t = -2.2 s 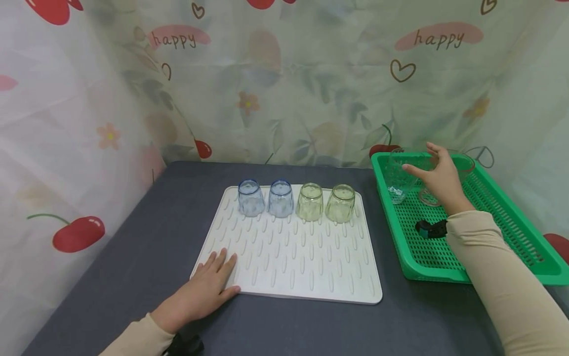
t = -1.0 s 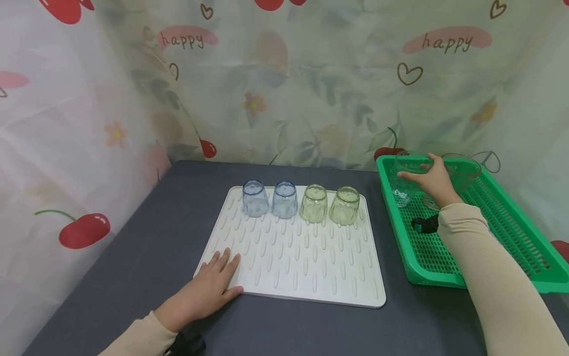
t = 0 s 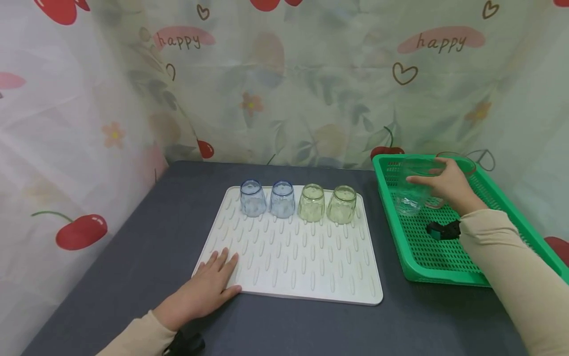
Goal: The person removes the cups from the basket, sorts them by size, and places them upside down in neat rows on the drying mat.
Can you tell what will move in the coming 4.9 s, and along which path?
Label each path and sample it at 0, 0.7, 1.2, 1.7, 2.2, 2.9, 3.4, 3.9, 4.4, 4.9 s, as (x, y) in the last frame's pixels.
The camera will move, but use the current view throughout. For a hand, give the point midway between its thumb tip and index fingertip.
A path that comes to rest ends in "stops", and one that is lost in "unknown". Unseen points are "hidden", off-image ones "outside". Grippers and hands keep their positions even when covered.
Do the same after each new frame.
large clear cup: (417, 184) (427, 179) (433, 171) (408, 177) (370, 200) (330, 238) (319, 252) (314, 255) (309, 249) (304, 244)
left hand: (241, 268) (237, 265) (239, 240) (237, 218) (252, 216) (292, 231) (305, 239) (307, 242) (302, 238) (294, 225)
right hand: (418, 166) (429, 159) (435, 150) (411, 161) (373, 185) (328, 224) (316, 240) (311, 244) (311, 241) (308, 255)

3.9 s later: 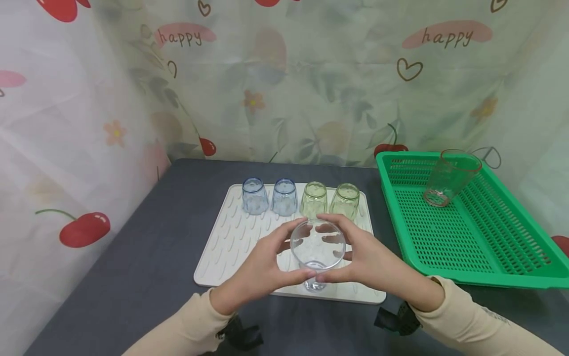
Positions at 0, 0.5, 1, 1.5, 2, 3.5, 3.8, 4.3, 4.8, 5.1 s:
large clear cup: (317, 254) (312, 248) (306, 244) (300, 238) (310, 232) (314, 239) (307, 239) (295, 239) (284, 233) (282, 229)
left hand: (310, 241) (304, 238) (297, 224) (284, 216) (274, 218) (250, 249) (243, 253) (241, 259) (240, 259) unknown
right hand: (314, 243) (314, 240) (311, 255) (316, 261) (341, 237) (320, 217) (312, 217) (298, 216) (287, 212) (284, 210)

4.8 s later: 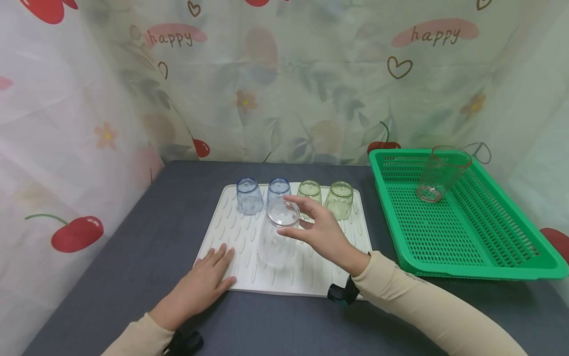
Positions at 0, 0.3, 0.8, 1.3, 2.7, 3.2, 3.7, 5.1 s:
right hand: (281, 212) (278, 210) (274, 209) (270, 209) (269, 209) (269, 209) (269, 209) (354, 145)

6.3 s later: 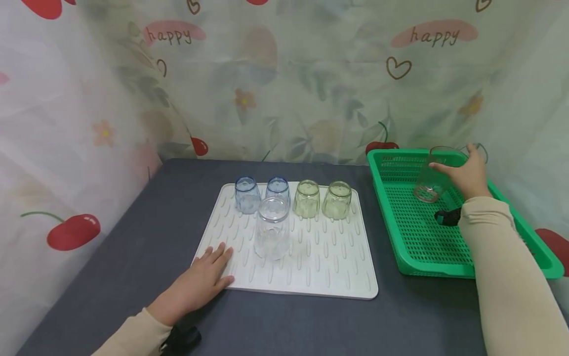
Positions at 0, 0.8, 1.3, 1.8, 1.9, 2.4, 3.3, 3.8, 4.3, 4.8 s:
large pink translucent cup: (441, 175) (440, 176) (438, 179) (436, 181) (433, 181) (433, 169) (410, 164) (371, 193) (329, 234) (312, 259)
right hand: (445, 151) (445, 157) (439, 160) (435, 160) (433, 160) (432, 148) (417, 150) (374, 182) (331, 224) (313, 251)

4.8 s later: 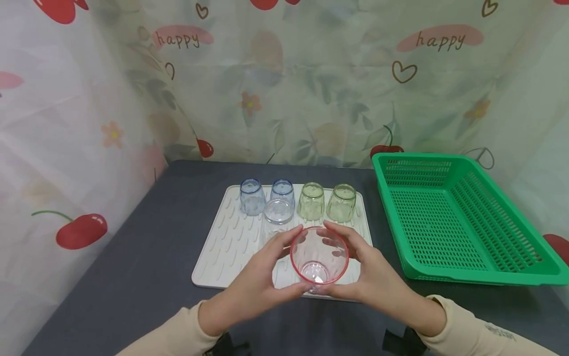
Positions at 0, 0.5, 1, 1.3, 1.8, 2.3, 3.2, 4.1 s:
large pink translucent cup: (318, 259) (314, 266) (309, 261) (298, 251) (310, 242) (350, 260) (336, 244) (330, 237)
left hand: (306, 254) (309, 260) (301, 250) (285, 234) (271, 232) (263, 238) (247, 243) (244, 259)
right hand: (318, 253) (313, 259) (312, 264) (314, 274) (344, 246) (353, 227) (338, 219) (332, 213)

